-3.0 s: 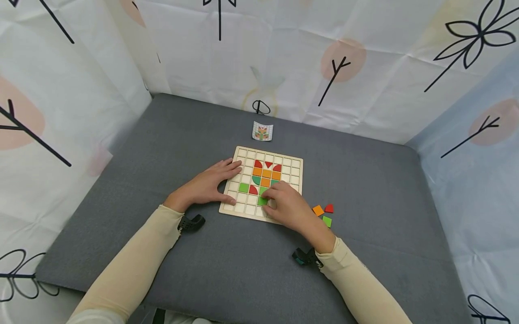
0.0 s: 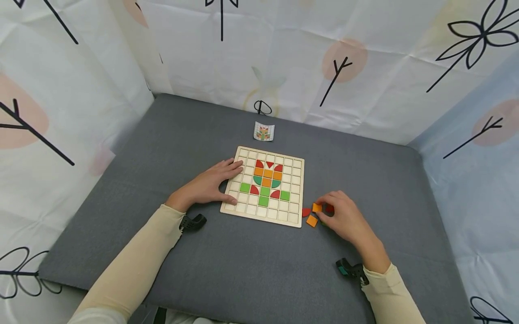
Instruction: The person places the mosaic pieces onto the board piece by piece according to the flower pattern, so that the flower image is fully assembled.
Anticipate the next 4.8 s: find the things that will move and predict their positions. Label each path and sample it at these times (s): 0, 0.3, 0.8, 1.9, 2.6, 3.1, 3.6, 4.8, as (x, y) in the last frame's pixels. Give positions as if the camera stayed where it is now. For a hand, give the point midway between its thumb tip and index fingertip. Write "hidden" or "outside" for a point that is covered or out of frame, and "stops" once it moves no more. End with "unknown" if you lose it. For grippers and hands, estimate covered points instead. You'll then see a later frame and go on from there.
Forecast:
orange square tile: (317, 208) (315, 204) (309, 202) (286, 202) (277, 201) stops
right hand: (316, 211) (313, 208) (308, 205) (285, 205) (275, 203) (273, 205) (273, 206) (307, 196)

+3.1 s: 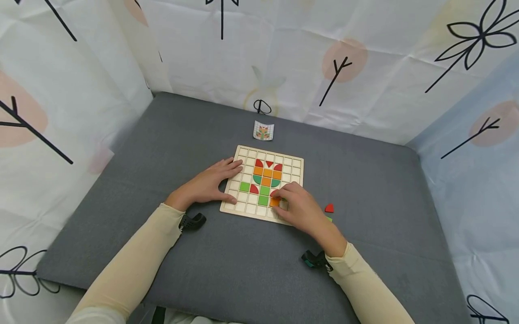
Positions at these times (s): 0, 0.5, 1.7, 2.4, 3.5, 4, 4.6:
red quarter-circle tile: (306, 211) (306, 211) (306, 211) (306, 211) (305, 206) (291, 204) (284, 205)
right hand: (272, 204) (272, 206) (307, 195) (303, 212) (300, 211) (287, 208) (283, 207)

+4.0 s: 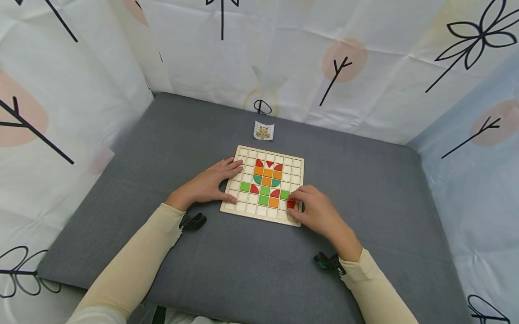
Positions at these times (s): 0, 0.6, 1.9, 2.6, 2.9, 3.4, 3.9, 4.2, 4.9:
orange square tile: (311, 221) (311, 221) (311, 221) (311, 221) (311, 219) (312, 218) (299, 205) (287, 198) (263, 194)
right hand: (287, 208) (284, 207) (290, 203) (308, 212) (312, 221) (311, 223) (299, 209) (287, 202) (261, 198)

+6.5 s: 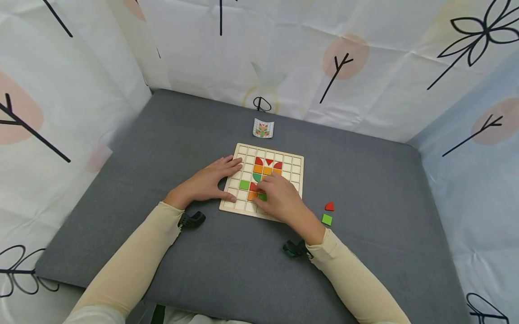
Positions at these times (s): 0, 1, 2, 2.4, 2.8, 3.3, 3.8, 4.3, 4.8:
red quarter-circle tile: (329, 207) (329, 207) (330, 206) (330, 204) (327, 201) (319, 193) (304, 188) (280, 188) (261, 188)
right hand: (254, 198) (318, 186) (331, 207) (328, 208) (326, 205) (318, 196) (303, 194) (279, 193) (259, 192)

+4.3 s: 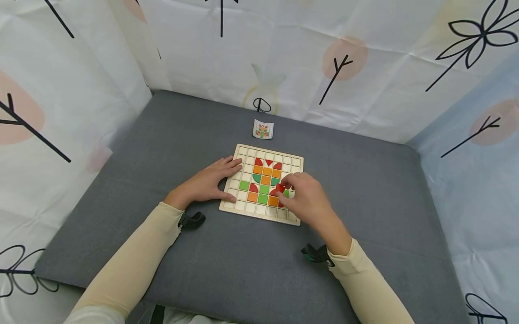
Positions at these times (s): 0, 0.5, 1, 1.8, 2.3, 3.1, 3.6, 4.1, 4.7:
red quarter-circle tile: (280, 188) (261, 188) (245, 192) stops
right hand: (279, 193) (259, 193) (244, 194) (240, 195) (242, 195) (324, 197) (327, 217) (326, 222) (320, 216)

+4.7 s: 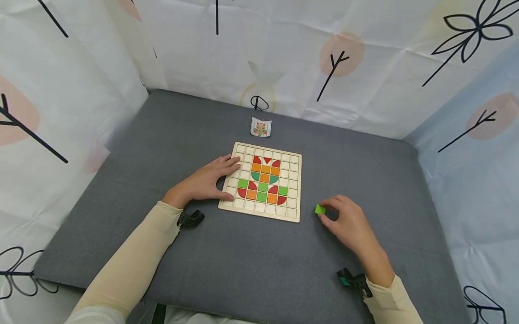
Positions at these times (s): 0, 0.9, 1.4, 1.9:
green square tile: (319, 210) (285, 200) (265, 204) (261, 206)
right hand: (319, 213) (283, 204) (263, 207) (258, 209)

